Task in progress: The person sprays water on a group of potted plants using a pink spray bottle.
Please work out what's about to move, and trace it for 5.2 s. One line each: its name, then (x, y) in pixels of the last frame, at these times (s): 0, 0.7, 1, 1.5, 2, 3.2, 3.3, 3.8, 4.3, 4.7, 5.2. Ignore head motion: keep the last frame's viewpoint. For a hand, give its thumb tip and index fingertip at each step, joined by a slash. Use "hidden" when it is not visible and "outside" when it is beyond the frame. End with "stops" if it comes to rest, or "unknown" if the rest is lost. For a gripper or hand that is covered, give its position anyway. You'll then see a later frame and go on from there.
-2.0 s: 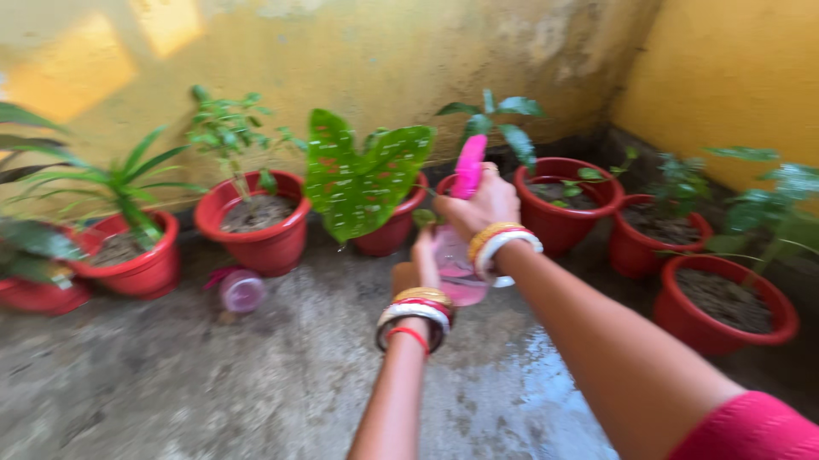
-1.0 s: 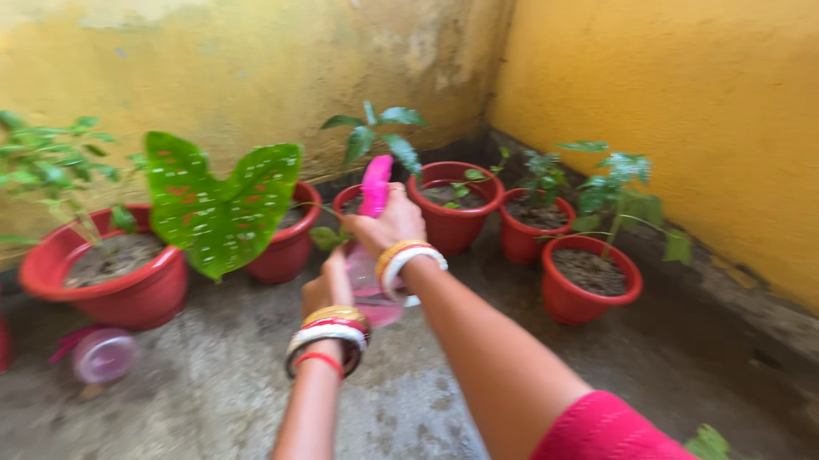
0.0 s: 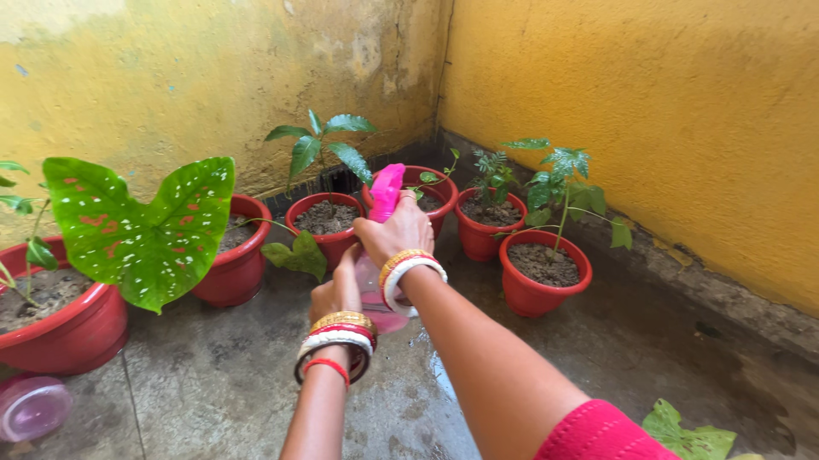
pink spray bottle: (380, 258) (413, 260) (425, 259) (452, 255) (485, 257) (507, 265) (499, 259) (429, 243) (388, 252) (348, 260) (306, 275)
left hand: (356, 244)/(354, 279) (391, 243)/(390, 280) (403, 241)/(402, 280) (429, 244)/(420, 274) (468, 246)/(455, 268) (493, 257)/(467, 277) (486, 254)/(461, 275) (401, 228)/(417, 273) (358, 245)/(372, 286) (319, 254)/(336, 299) (279, 269)/(287, 319)
right hand: (362, 224)/(395, 199) (399, 222)/(440, 203) (415, 220)/(449, 206) (442, 214)/(481, 204) (478, 219)/(515, 207) (502, 229)/(537, 218) (492, 224)/(528, 212) (407, 209)/(437, 185) (357, 221)/(381, 197) (323, 230)/(346, 207) (272, 246)/(301, 222)

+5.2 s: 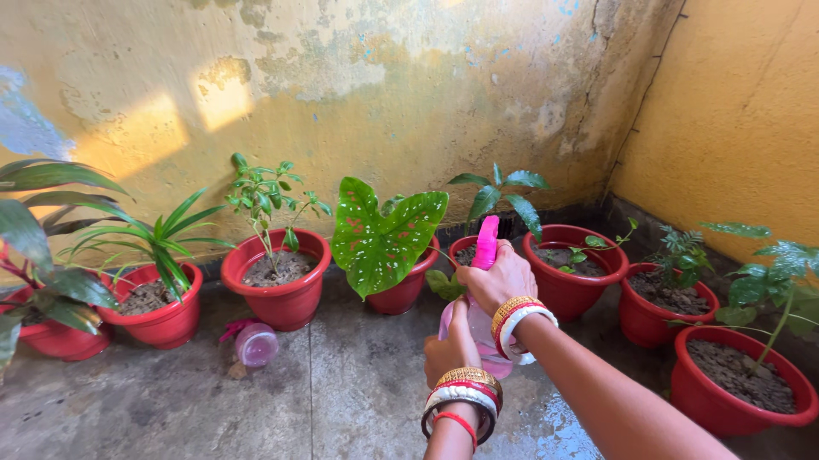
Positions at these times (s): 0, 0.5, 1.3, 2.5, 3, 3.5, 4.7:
pink spray bottle: (481, 307) (455, 321) (382, 311) (307, 329) (278, 338) (218, 359) (141, 393)
left hand: (463, 295)/(450, 341) (441, 311)/(421, 354) (362, 307)/(363, 352) (279, 329)/(289, 372) (243, 342)/(264, 379) (189, 363)/(209, 411) (97, 409)/(124, 459)
right hand: (462, 274)/(485, 259) (436, 288)/(456, 274) (357, 282)/(377, 264) (280, 295)/(301, 272) (241, 315)/(268, 281) (175, 339)/(200, 304) (91, 371)/(130, 336)

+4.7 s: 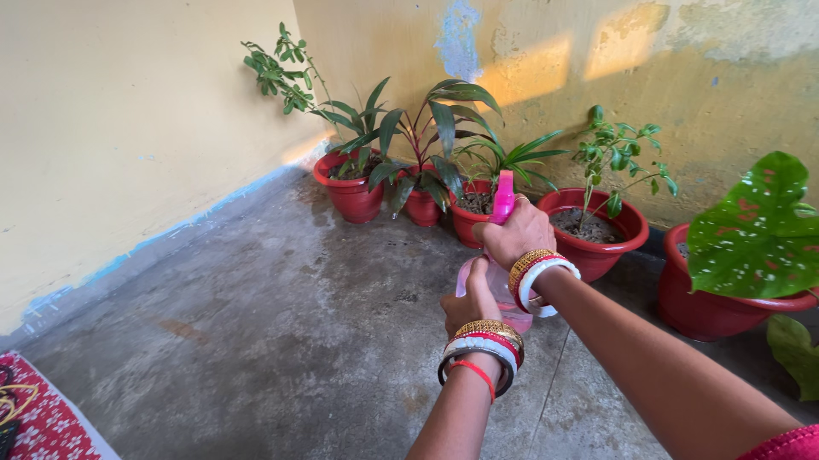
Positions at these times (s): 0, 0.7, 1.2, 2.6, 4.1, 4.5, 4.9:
pink spray bottle: (499, 262) (464, 258) (462, 264) (494, 264) (556, 269) (572, 273) (593, 274)
left hand: (483, 256)/(465, 298) (451, 254)/(446, 302) (444, 260)/(445, 308) (477, 258)/(465, 302) (541, 261)/(515, 297) (561, 261)/(537, 303) (574, 264)/(554, 302)
right hand: (483, 230)/(503, 218) (426, 243)/(452, 212) (438, 245)/(464, 221) (470, 246)/(497, 224) (534, 247)/(560, 228) (549, 250)/(576, 230) (568, 251)/(601, 238)

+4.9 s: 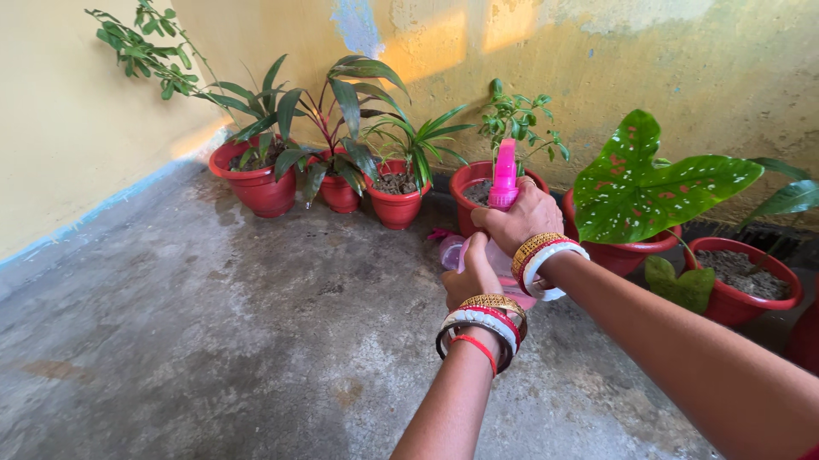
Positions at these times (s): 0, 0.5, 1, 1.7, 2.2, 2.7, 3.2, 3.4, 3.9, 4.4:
pink spray bottle: (500, 236) (510, 238) (523, 240) (545, 243) (571, 249) (575, 253) (614, 257) (625, 257) (649, 271) (681, 278)
left hand: (481, 228)/(469, 267) (492, 231)/(467, 269) (503, 229)/(483, 271) (522, 232)/(513, 278) (543, 235)/(525, 280) (554, 238)/(528, 281) (592, 242)/(559, 287) (606, 241)/(567, 280) (632, 253)/(582, 287) (662, 258)/(607, 290)
right hand: (477, 217)/(507, 201) (484, 209)/(525, 191) (499, 213)/(533, 197) (524, 213)/(553, 200) (543, 218)/(580, 207) (550, 221)/(591, 204) (589, 224)/(624, 210) (604, 221)/(645, 205) (632, 232)/(668, 221) (663, 237)/(689, 230)

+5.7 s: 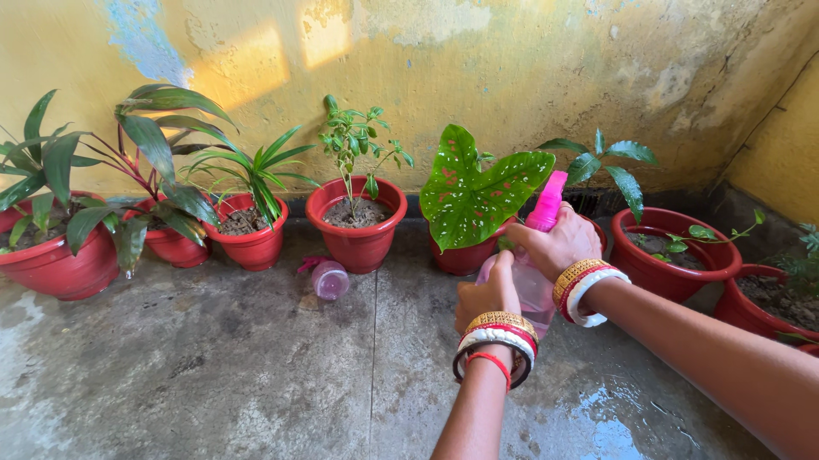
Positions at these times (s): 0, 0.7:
pink spray bottle: (531, 264) (552, 268)
left hand: (510, 251)/(481, 290) (531, 254)/(500, 292)
right hand: (509, 231)/(545, 220) (530, 236)/(568, 229)

